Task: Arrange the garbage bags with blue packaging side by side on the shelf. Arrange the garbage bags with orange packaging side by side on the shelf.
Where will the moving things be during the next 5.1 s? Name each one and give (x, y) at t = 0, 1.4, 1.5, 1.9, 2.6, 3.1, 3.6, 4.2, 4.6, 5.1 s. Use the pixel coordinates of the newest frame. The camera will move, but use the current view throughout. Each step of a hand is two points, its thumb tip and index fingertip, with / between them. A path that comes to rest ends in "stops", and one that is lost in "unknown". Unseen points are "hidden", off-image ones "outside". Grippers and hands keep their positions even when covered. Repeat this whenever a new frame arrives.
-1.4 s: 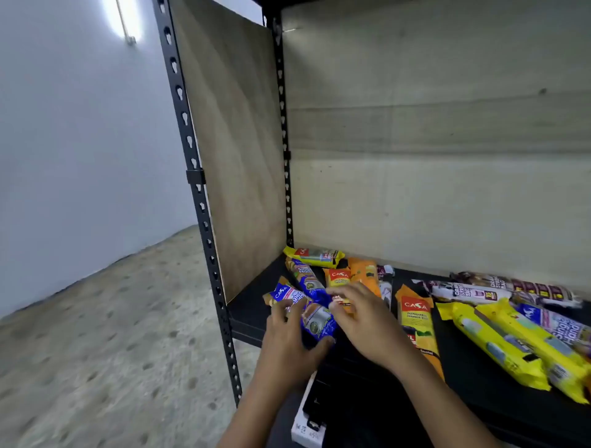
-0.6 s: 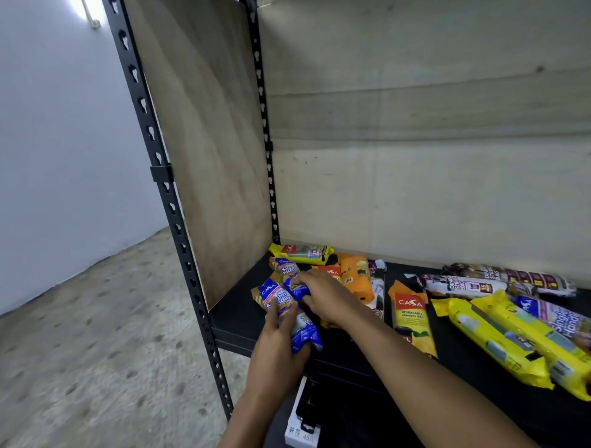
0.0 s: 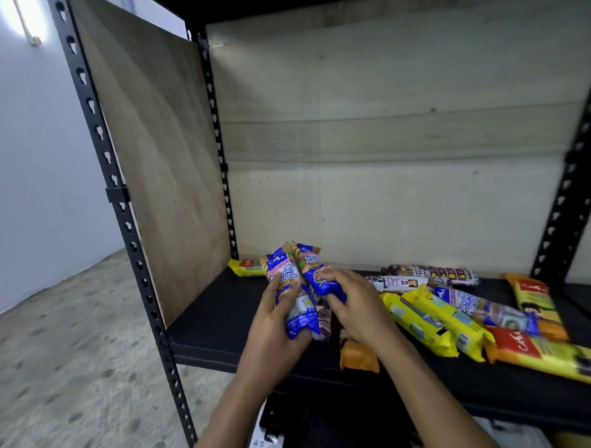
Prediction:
blue garbage bag pack: (291, 291) (416, 297) stops
blue garbage bag pack: (317, 272) (452, 290) (456, 300) stops
orange garbage bag pack: (284, 292) (284, 292) (284, 292) (284, 292) (286, 299) (250, 305) (222, 312) (218, 310) stops
orange garbage bag pack: (307, 284) (307, 284) (307, 284) (307, 284) (303, 283) (271, 295) (240, 312) (235, 315) (244, 303) (237, 315)
orange garbage bag pack: (358, 349) (358, 349) (358, 349) (358, 349) (358, 349) (358, 349) (358, 349) (358, 349) (349, 313) (352, 323)
left hand: (310, 332)/(302, 283) (398, 315)/(394, 272) (375, 308)/(371, 272) (298, 313)/(301, 283) (294, 323)/(293, 291) (244, 326)/(251, 304) (198, 338)/(216, 315) (213, 342)/(217, 306) (260, 326)/(267, 313) (292, 335)/(294, 325)
right hand: (329, 293)/(321, 272) (420, 318)/(424, 289) (398, 312)/(400, 289) (326, 317)/(327, 298) (309, 302)/(296, 282) (267, 315)/(266, 299) (217, 343)/(222, 325) (238, 325)/(241, 308) (328, 330)/(333, 311) (337, 350)/(349, 319)

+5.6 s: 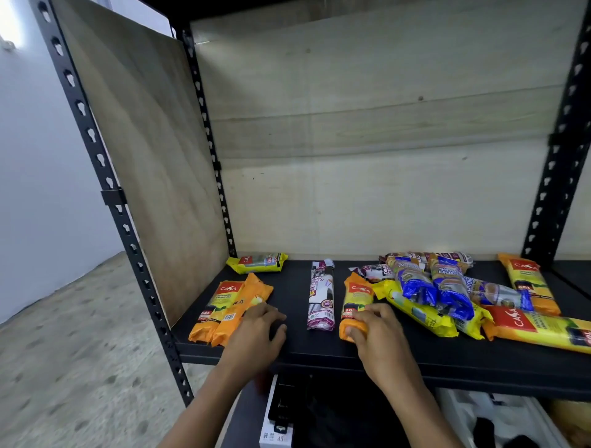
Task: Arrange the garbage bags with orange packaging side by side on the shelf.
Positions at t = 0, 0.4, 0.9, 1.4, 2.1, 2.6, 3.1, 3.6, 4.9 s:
orange garbage bag pack: (240, 309) (248, 301) (243, 307) stops
orange garbage bag pack: (356, 306) (300, 298) (268, 311) (266, 311) (272, 311) stops
orange garbage bag pack: (545, 330) (545, 330) (545, 330) (545, 330) (545, 330) (545, 330) (566, 333) (562, 335) (302, 305)
orange garbage bag pack: (529, 284) (529, 284) (529, 284) (529, 284) (529, 284) (529, 284) (533, 282) (531, 279) (354, 277)
left hand: (284, 322)/(285, 313) (244, 315)/(245, 310) (239, 323)/(239, 318) (238, 323)/(239, 317) (368, 311)/(370, 304) (525, 315)/(516, 305) (539, 337)/(529, 309) (524, 339)/(531, 303) (270, 298)/(297, 280)
right hand: (350, 324)/(354, 307) (294, 317)/(298, 301) (254, 335)/(260, 317) (253, 339)/(258, 311) (406, 316)/(402, 304) (558, 314)/(551, 316) (546, 296)/(548, 289) (537, 298)/(543, 294) (364, 291)/(364, 268)

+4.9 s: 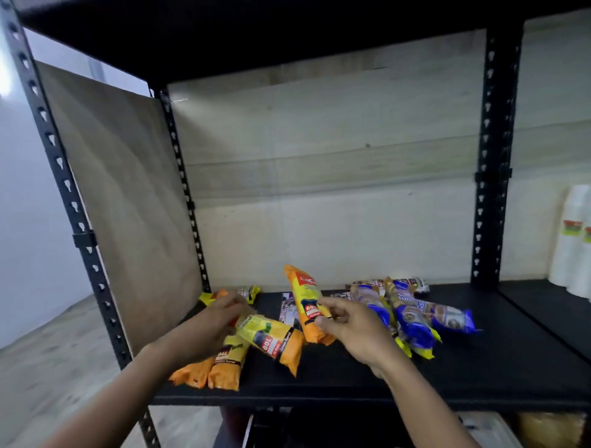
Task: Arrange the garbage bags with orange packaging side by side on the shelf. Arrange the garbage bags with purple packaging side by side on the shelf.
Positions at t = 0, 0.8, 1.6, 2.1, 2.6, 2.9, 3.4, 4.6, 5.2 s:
orange garbage bag pack: (263, 334) (200, 343) (195, 342) (196, 343) (187, 345) stops
orange garbage bag pack: (309, 305) (252, 341) (221, 336) stops
purple and white garbage bag pack: (289, 312) (289, 312) (289, 312) (289, 312) (289, 312) (289, 320) (290, 323) (270, 335) (269, 339)
purple and white garbage bag pack: (342, 297) (342, 297) (342, 297) (342, 297) (342, 297) (333, 300) (341, 301) (293, 331) (287, 344)
left hand: (233, 330)/(258, 311) (181, 330)/(204, 324) (200, 335)/(206, 319) (207, 323)/(210, 316) (286, 321)/(286, 310) (306, 343)/(299, 316) (301, 355)/(298, 319) (277, 373)/(276, 337) (272, 381)/(278, 340)
right hand: (316, 318)/(318, 296) (243, 353)/(254, 336) (200, 352)/(219, 331) (219, 334)/(229, 320) (304, 310)/(309, 303) (318, 306)/(324, 292) (332, 311)/(336, 294) (302, 350)/(295, 343) (291, 355)/(290, 330)

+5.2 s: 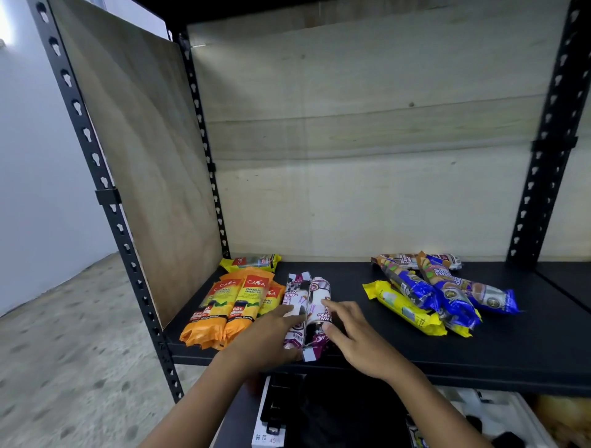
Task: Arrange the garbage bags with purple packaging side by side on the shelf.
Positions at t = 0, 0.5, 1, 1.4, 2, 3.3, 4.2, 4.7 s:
purple and white garbage bag pack: (295, 308) (294, 307) (295, 295) (292, 311) (292, 311) (298, 302) stops
purple and white garbage bag pack: (418, 261) (418, 261) (418, 261) (419, 261) (420, 260) (364, 283) (346, 306) (344, 284)
left hand: (302, 350)/(307, 309) (298, 350)/(307, 312) (330, 310)/(336, 301) (368, 308)/(363, 305) (371, 322)/(364, 309) (315, 320)/(312, 318) (313, 314)/(309, 315) (281, 273)/(276, 259)
right hand: (323, 326)/(321, 301) (314, 329)/(324, 302) (353, 290)/(352, 295) (404, 248)/(399, 258) (398, 261)/(395, 255) (360, 289)/(337, 270) (354, 322)/(332, 313) (338, 325)/(339, 301)

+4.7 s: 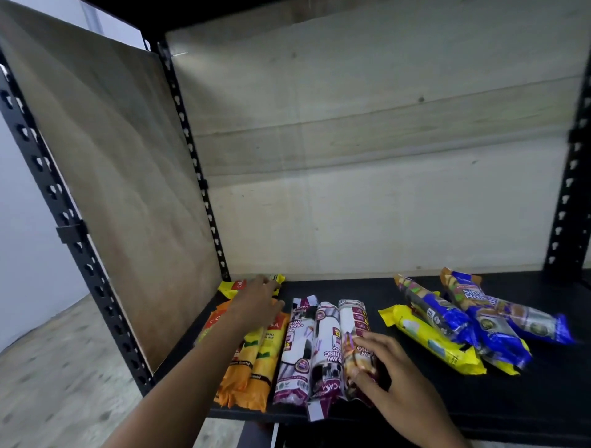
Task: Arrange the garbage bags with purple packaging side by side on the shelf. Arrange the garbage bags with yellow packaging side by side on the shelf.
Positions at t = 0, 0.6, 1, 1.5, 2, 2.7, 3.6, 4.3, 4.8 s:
blue garbage bag pack: (437, 311) (437, 311) (437, 311) (437, 311) (437, 311) (437, 311) (439, 308) (412, 299) (328, 328)
blue garbage bag pack: (486, 319) (486, 319) (486, 319) (486, 319) (486, 319) (486, 319) (489, 312) (456, 308) (370, 329)
purple and white garbage bag pack: (356, 344) (358, 344) (358, 340) (366, 347) (397, 373) stops
yellow garbage bag pack: (251, 285) (252, 285) (252, 284) (276, 264) (382, 321) (444, 373) (496, 411) stops
left hand: (284, 299)/(278, 282) (279, 295)/(273, 279) (271, 293)/(272, 275) (290, 279)/(298, 255) (379, 344)/(403, 310) (404, 395)/(441, 376) (463, 347)/(449, 319) (413, 324)/(420, 307) (326, 369)/(332, 350)
right hand: (352, 372)/(351, 339) (367, 361)/(360, 342) (366, 359)/(358, 336) (367, 359)/(360, 339) (416, 362)/(401, 346) (446, 382)/(435, 366) (483, 338)/(488, 308) (458, 335)/(457, 307) (370, 355)/(370, 327)

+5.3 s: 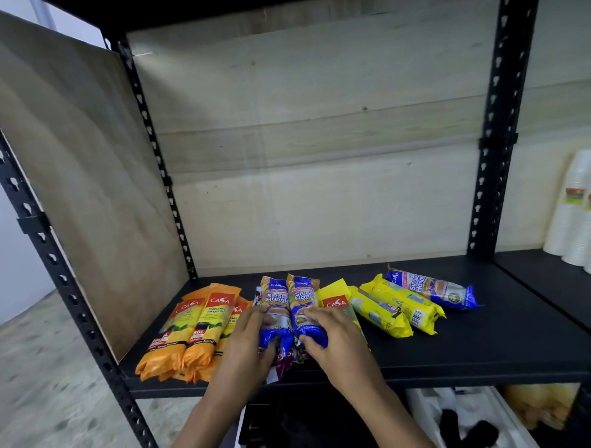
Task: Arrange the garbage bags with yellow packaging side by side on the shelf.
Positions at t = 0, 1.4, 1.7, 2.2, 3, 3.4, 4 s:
yellow garbage bag pack: (341, 309) (374, 303) (458, 297) (505, 322) (485, 331) stops
yellow garbage bag pack: (379, 312) (406, 302) (491, 311) (552, 324) (537, 315) (542, 328) (542, 328)
left hand: (275, 342)/(274, 318) (368, 355)/(377, 322) (459, 351)/(472, 315) (502, 361)/(520, 332) (452, 349)/(448, 308) (363, 328)/(360, 295) (279, 354)/(276, 304)
right hand: (301, 334)/(304, 306) (405, 320)/(406, 291) (486, 326)/(492, 310) (554, 337)/(559, 331) (500, 326)/(522, 317) (465, 326)/(481, 319) (291, 336)/(301, 297)

